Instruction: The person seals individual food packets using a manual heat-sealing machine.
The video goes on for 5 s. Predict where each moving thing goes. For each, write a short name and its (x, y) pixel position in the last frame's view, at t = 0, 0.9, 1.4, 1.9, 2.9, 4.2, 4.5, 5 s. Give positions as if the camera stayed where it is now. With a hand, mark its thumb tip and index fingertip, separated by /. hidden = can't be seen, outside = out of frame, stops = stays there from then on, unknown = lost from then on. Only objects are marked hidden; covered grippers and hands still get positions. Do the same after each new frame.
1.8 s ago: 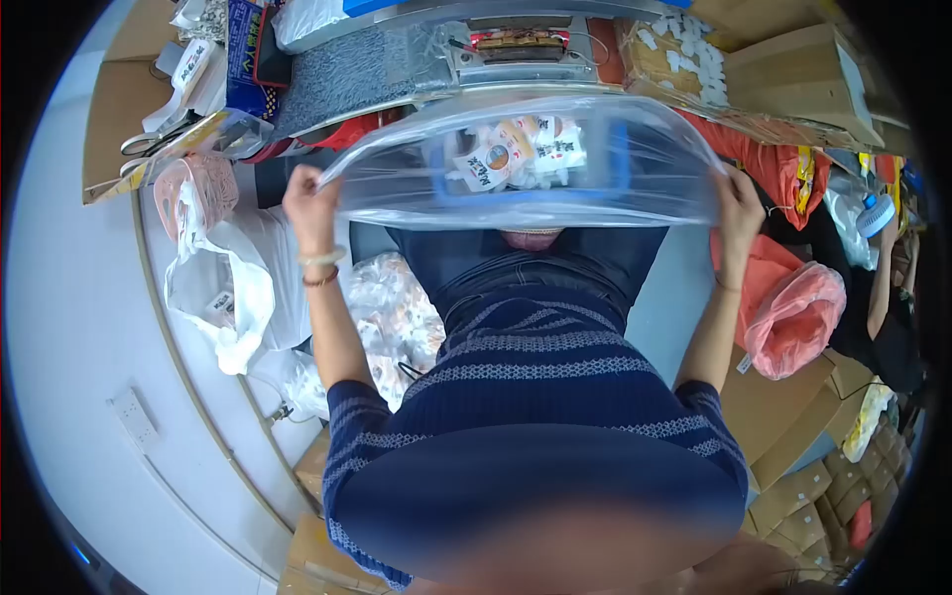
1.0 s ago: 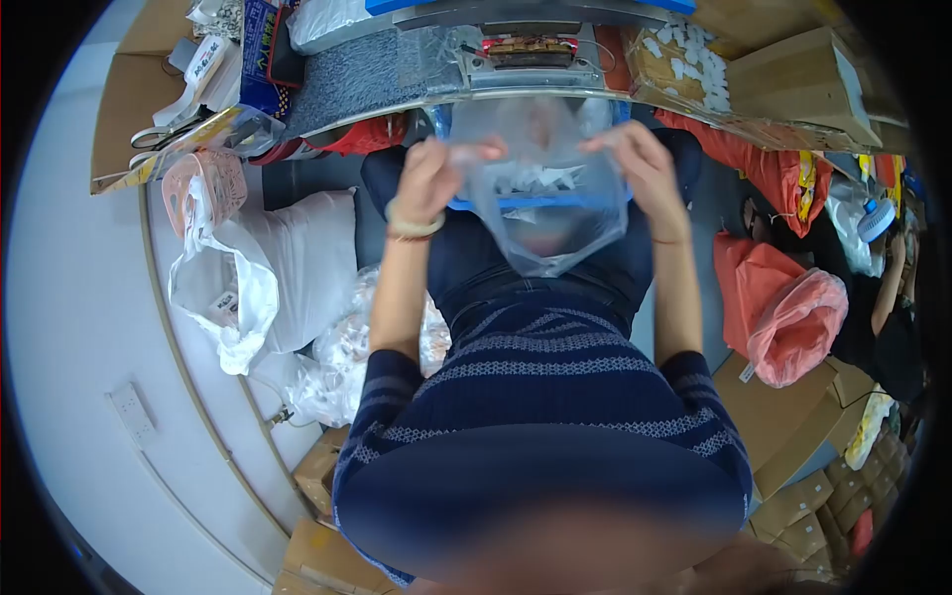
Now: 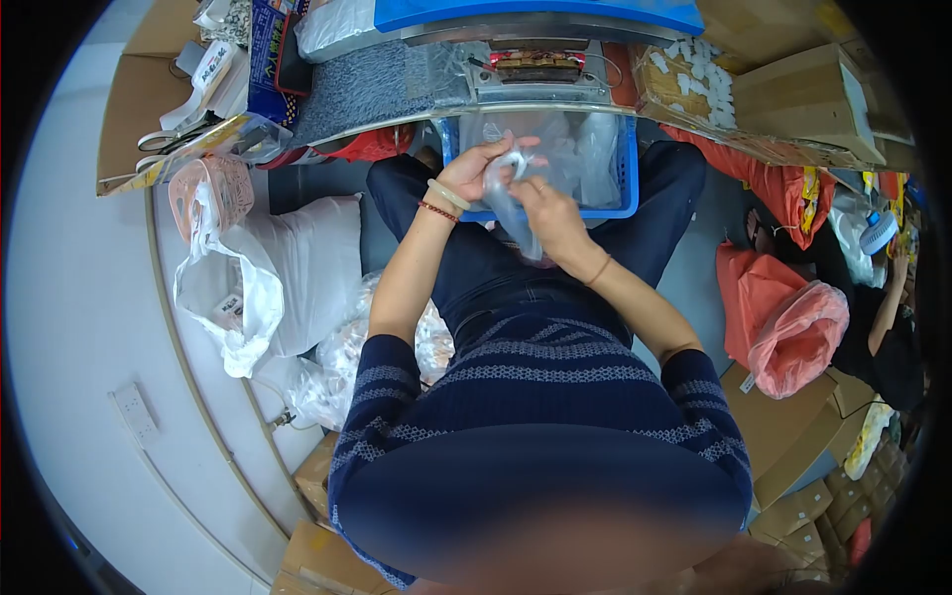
clear plastic bag filled with packets: (518, 167) (529, 165) (526, 162) (520, 161) (523, 197) hidden hidden hidden
clear plastic liner bag: (598, 156) (598, 156) (598, 156) (598, 156) (598, 156) (521, 147) (513, 150) (526, 164)
left hand: (510, 130)/(540, 142) (488, 154)/(498, 156) (537, 178)/(545, 173) (522, 166)/(536, 161) (501, 161)/(498, 136) (439, 225)/(442, 210) (532, 155)/(522, 140) (514, 138)/(508, 126)
right hand: (530, 199)/(521, 183) (589, 134)/(588, 129) (548, 151)/(546, 142) (532, 145)/(526, 143) (514, 304)/(515, 296) (558, 172)/(557, 174) (557, 149)/(557, 148) (563, 130)/(562, 142)

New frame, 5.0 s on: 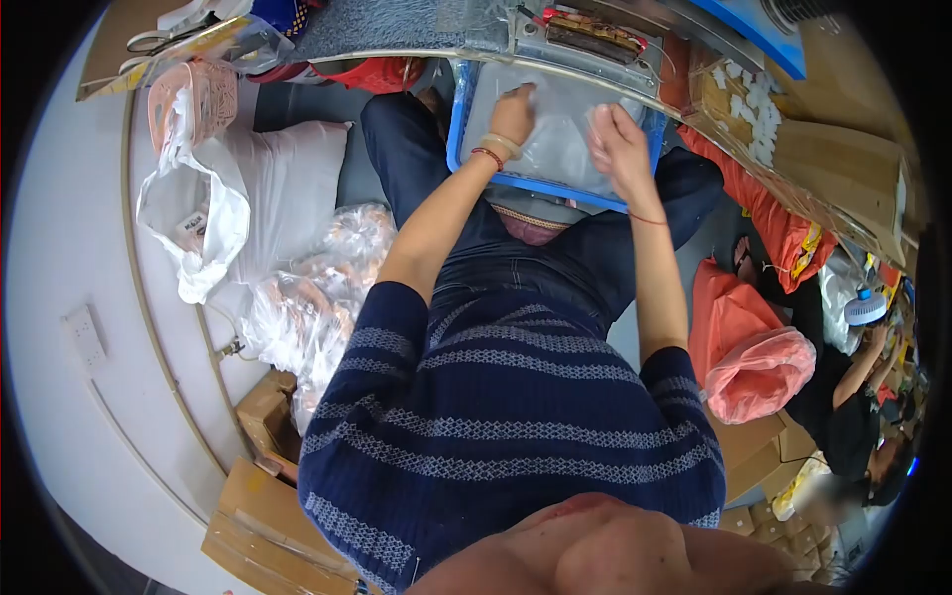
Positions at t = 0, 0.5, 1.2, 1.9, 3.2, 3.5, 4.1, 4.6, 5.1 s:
clear plastic liner bag: (565, 137) (584, 158) (555, 185) (555, 161) (551, 140) (556, 137) (548, 127) (546, 125) (541, 123)
left hand: (537, 101)/(533, 87) (473, 132)/(469, 112) (462, 146)/(461, 96) (373, 141)/(383, 134) (435, 64)/(434, 63) (443, 71)/(436, 64) (445, 72)/(448, 66) (445, 64)/(446, 58) (440, 55)/(443, 53)
right hand: (603, 110)/(597, 122) (719, 177)/(712, 171) (649, 174)/(650, 162) (717, 232)/(700, 216) (671, 89)/(680, 81) (694, 121)/(705, 116) (686, 83)/(689, 62) (674, 72)/(676, 55) (665, 61)/(664, 51)

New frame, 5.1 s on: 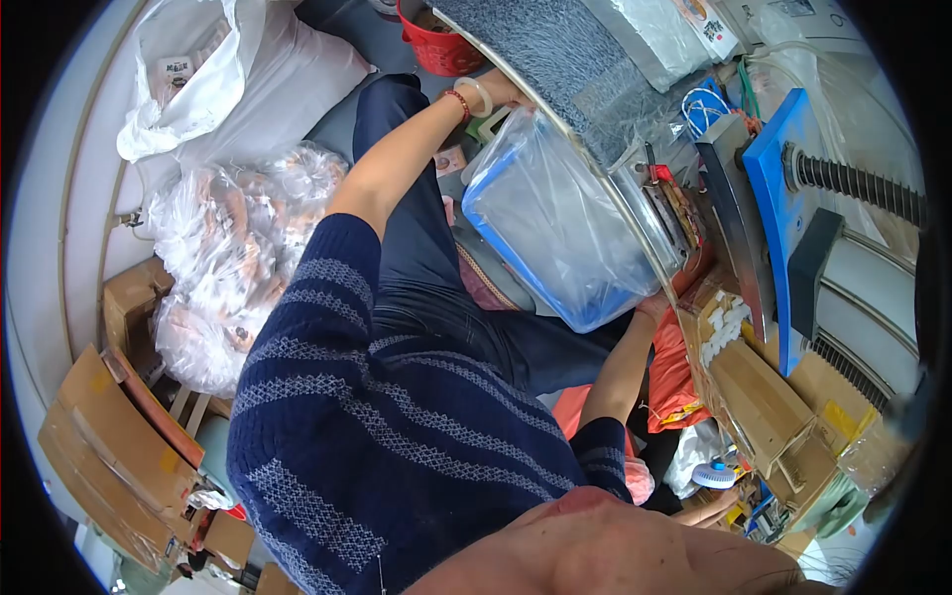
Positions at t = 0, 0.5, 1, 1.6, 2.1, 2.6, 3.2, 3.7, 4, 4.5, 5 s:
clear plastic liner bag: (562, 220) (556, 218) (557, 223) (554, 226) (540, 238) (566, 221) stops
stack of printed pouches: outside outside outside outside outside outside outside outside hidden outside (573, 306)
left hand: (533, 100)/(535, 99) (537, 92)/(545, 95) (541, 99)/(549, 90) (542, 100)/(547, 90) (541, 109)/(547, 101) (538, 100)/(534, 88) (229, 25)/(230, 15) unknown
right hand: (695, 252)/(698, 240) (692, 254)/(697, 237) (681, 255)/(692, 243) (642, 276)/(654, 270) (574, 183)/(587, 177) (537, 204)/(544, 195) (549, 233)/(552, 228) (546, 259)/(550, 253) (550, 237)/(553, 229) (536, 235)/(558, 159) (600, 327)/(623, 298)

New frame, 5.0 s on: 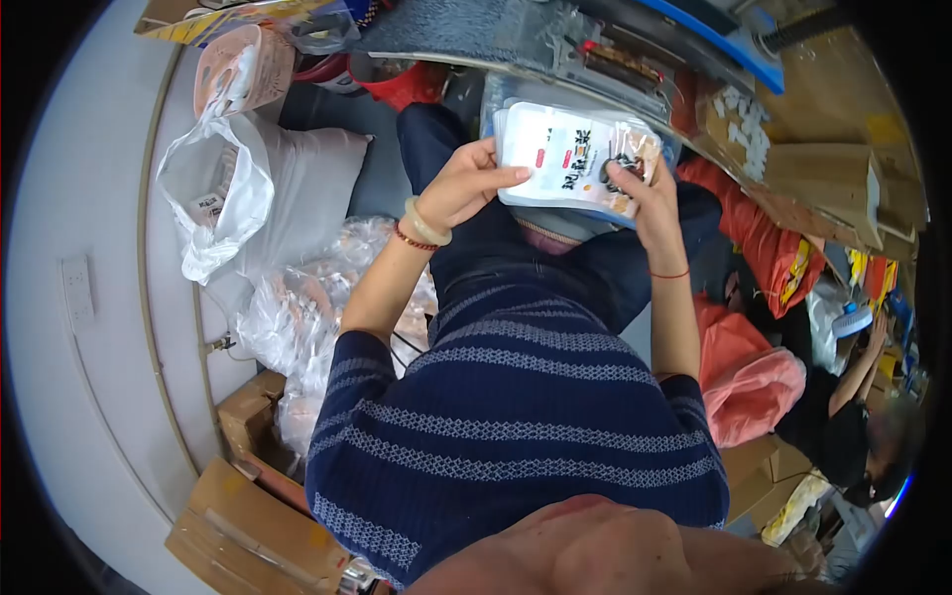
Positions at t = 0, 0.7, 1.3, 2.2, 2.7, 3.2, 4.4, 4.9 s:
stack of printed pouches: (576, 159) (606, 171) (586, 156) (589, 154) (555, 143) (482, 138) (515, 229) (513, 237)
left hand: (525, 173)/(536, 142) (590, 170)/(597, 146) (563, 142)/(575, 132) (562, 134)/(580, 134) (513, 137)/(522, 124) (461, 155)/(460, 137) (486, 251)/(475, 196) (484, 255)/(477, 204)
right hand: (613, 166)/(619, 139) (605, 141)/(575, 120) (591, 136)/(569, 121) (613, 137)/(579, 116) (593, 134)/(588, 125) (518, 147)/(539, 125) (548, 213)/(539, 206) (543, 235)/(534, 222)

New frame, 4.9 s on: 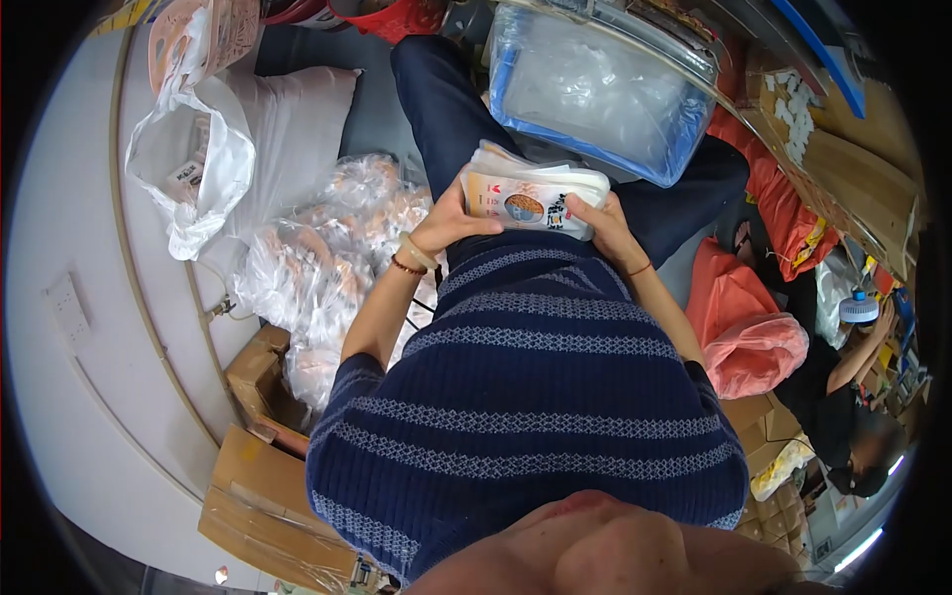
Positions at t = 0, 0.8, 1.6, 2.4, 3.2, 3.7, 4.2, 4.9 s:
stack of printed pouches: (533, 196) (529, 194) (499, 191) outside outside outside outside outside
left hand: (503, 222)/(493, 159) (499, 206)/(497, 166) (497, 198)/(497, 176) outside outside outside outside (633, 57)/(636, 49)
right hand: (571, 201)/(558, 181) (589, 174)/(577, 165) (544, 194)/(542, 186) (651, 126)/(662, 123) (869, 248)/(871, 245) unknown

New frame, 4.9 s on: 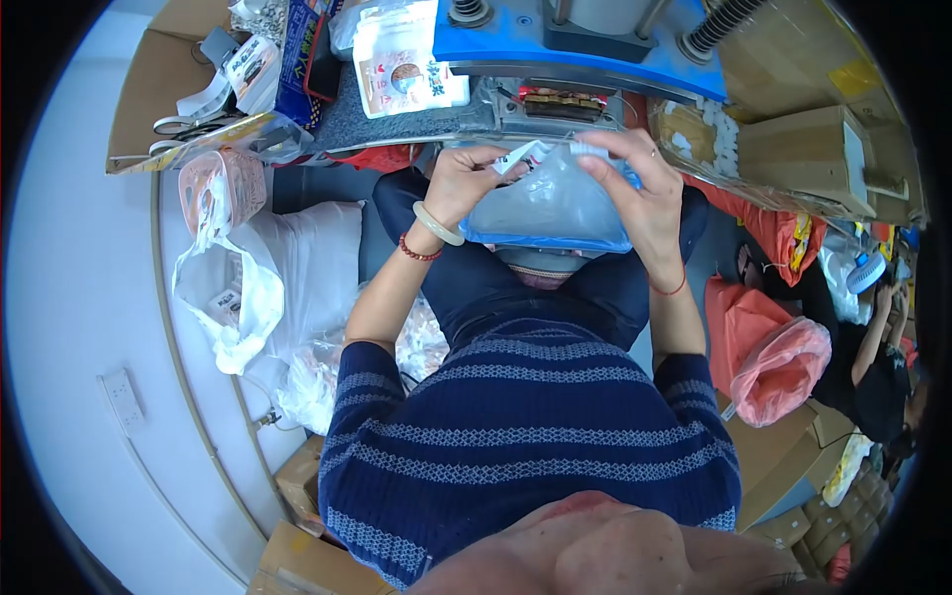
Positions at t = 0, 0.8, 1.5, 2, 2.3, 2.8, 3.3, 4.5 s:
printed white pouch: (519, 159) (576, 139) (540, 154) (540, 154) (540, 154) (540, 154) hidden hidden
printed white pouch: hidden hidden hidden (356, 56) (424, 107) (521, 155) (560, 151) (544, 162)
small white plastic insert: hidden hidden (702, 130) (573, 151) (569, 172) (561, 138) hidden hidden
left hand: (518, 168)/(522, 158) (555, 134)/(564, 135) (428, 147)/(442, 123) (368, 91)/(374, 62) (422, 136)/(435, 112) (518, 166)/(523, 155) (550, 122)/(561, 127) (439, 122)/(445, 101)
right hand: (582, 165)/(585, 140) (679, 133)/(686, 133) (698, 135)/(704, 124) (571, 164)/(573, 141) (566, 186)/(567, 167) (568, 149)/(568, 128) (664, 125)/(672, 117) (700, 107)/(707, 104)

